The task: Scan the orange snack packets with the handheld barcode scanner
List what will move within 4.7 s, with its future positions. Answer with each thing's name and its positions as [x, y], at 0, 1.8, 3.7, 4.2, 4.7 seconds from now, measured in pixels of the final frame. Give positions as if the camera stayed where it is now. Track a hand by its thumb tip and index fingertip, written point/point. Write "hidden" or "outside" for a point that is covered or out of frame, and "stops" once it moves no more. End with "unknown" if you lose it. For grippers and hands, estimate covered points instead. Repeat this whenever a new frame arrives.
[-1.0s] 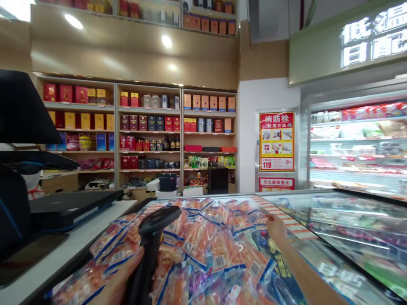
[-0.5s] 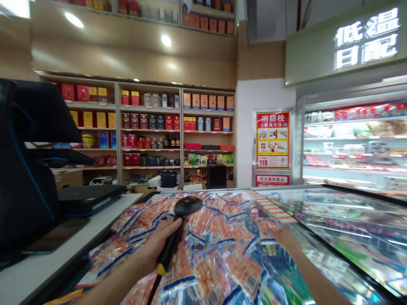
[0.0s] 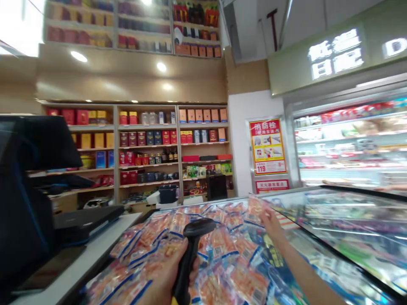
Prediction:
black handheld barcode scanner: [191, 250] [220, 258] [222, 270] [220, 266] [203, 279]
orange snack packet: [256, 210] [295, 230] [290, 229] [296, 233] [296, 233]
left hand: [189, 239]/[199, 259] [222, 250]/[225, 264] [224, 258]/[235, 267] [221, 255]/[229, 266] [204, 267]/[214, 276]
right hand: [264, 213]/[264, 211] [304, 224]/[308, 225] [303, 229]/[304, 230] [309, 234]/[313, 236] [255, 271]/[263, 277]

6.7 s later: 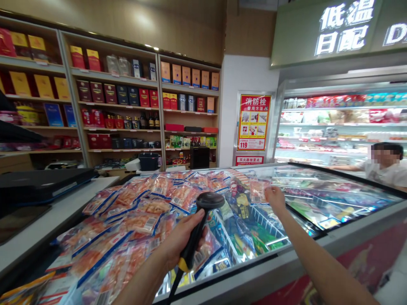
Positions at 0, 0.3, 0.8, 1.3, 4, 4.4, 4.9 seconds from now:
black handheld barcode scanner: [199, 222] [197, 225] [178, 222] [153, 227] [173, 208] [178, 215] [189, 213]
orange snack packet: [261, 206] [269, 205] [279, 208] stops
orange snack packet: hidden hidden hidden [219, 187] [216, 172] [231, 170] [231, 175]
left hand: [203, 210]/[209, 221] [201, 213]/[206, 224] [182, 212]/[190, 218] [157, 218]/[164, 230] [172, 201]/[182, 210] [181, 209]/[188, 220] [192, 206]/[198, 216]

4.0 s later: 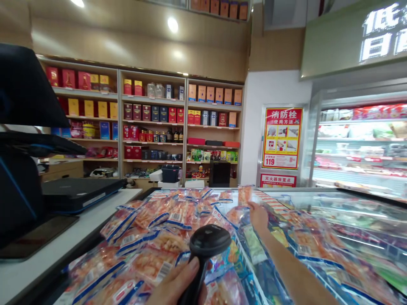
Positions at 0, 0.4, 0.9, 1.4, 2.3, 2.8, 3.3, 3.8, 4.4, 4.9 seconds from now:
black handheld barcode scanner: [200, 263] [208, 283] [226, 286] [242, 272] [242, 259] [223, 256] [208, 260] [197, 283] [197, 292] [213, 291]
orange snack packet: [245, 197] [268, 197] [269, 206] [283, 207] [284, 206] [273, 207] [275, 213] [275, 213] [275, 213] hidden
orange snack packet: [237, 215] [237, 215] [237, 215] [237, 215] [237, 215] [237, 215] [237, 215] [258, 246] [256, 241] [265, 231]
left hand: [200, 252]/[211, 267] [213, 275]/[222, 294] [233, 277]/[240, 294] [248, 256]/[248, 279] [246, 237]/[250, 258] [227, 243]/[229, 267] [212, 247]/[212, 272] [203, 262]/[210, 287] [201, 270]/[209, 300] [217, 273]/[226, 291]
right hand: [251, 206]/[248, 203] [281, 216]/[275, 209] [284, 224]/[277, 215] [300, 226]/[292, 216] [301, 222]/[293, 213] [285, 217]/[278, 211] [259, 218]/[253, 209] [259, 237]/[254, 237] [255, 231]/[268, 228] unknown

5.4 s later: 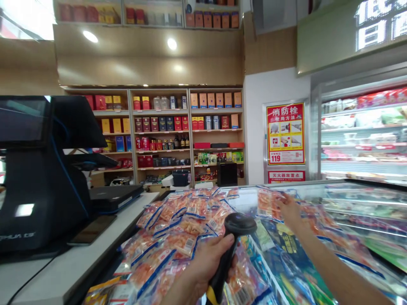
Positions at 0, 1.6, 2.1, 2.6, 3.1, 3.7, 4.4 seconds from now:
black handheld barcode scanner: [230, 246] [189, 248] [225, 255] [237, 255] [229, 254] [205, 258] [215, 259]
orange snack packet: [270, 204] [282, 215] hidden hidden hidden hidden hidden
orange snack packet: [219, 217] [228, 214] [253, 219] [273, 223] [290, 227] [292, 230] [292, 230]
orange snack packet: [242, 279] [242, 279] [242, 279] [242, 279] [242, 279] [242, 279] [266, 220]
left hand: [231, 232]/[235, 247] [192, 238]/[197, 255] [226, 243]/[234, 253] [237, 243]/[243, 257] [231, 243]/[235, 255] [210, 245]/[216, 254] [217, 249]/[219, 271]
right hand: [276, 198]/[281, 192] [240, 205]/[241, 205] unknown

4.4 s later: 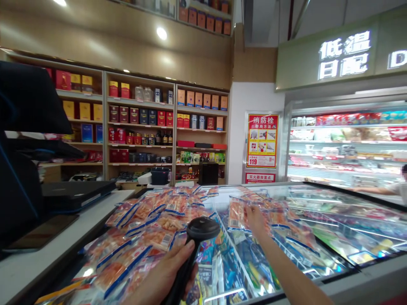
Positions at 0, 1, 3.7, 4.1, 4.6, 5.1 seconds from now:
black handheld barcode scanner: [193, 250] [207, 246] [193, 241] [200, 239] [199, 233] [197, 223]
orange snack packet: [240, 215] [284, 228] [281, 235] stops
left hand: [195, 240]/[195, 261] [211, 233]/[212, 249] [196, 226]/[202, 237] [203, 224]/[210, 236] [200, 220]/[206, 230] [199, 213]/[202, 224]
right hand: [247, 205]/[247, 212] [293, 220]/[296, 220] unknown

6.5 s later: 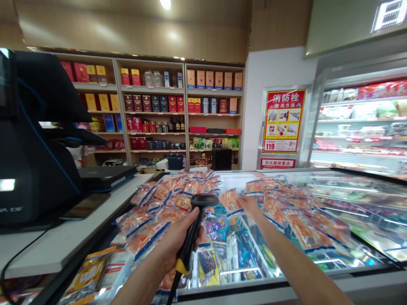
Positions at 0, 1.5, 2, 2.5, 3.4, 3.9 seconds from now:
black handheld barcode scanner: [195, 221] [220, 207] [189, 211] [179, 220] [211, 218] [208, 216]
orange snack packet: hidden [277, 179] [263, 183] [262, 185] hidden hidden
orange snack packet: hidden hidden [206, 201] [207, 199] [244, 186] [254, 189]
left hand: [199, 208]/[205, 219] [223, 196]/[225, 207] [194, 201]/[195, 214] [183, 208]/[185, 224] [215, 205]/[217, 220] [213, 205]/[215, 218]

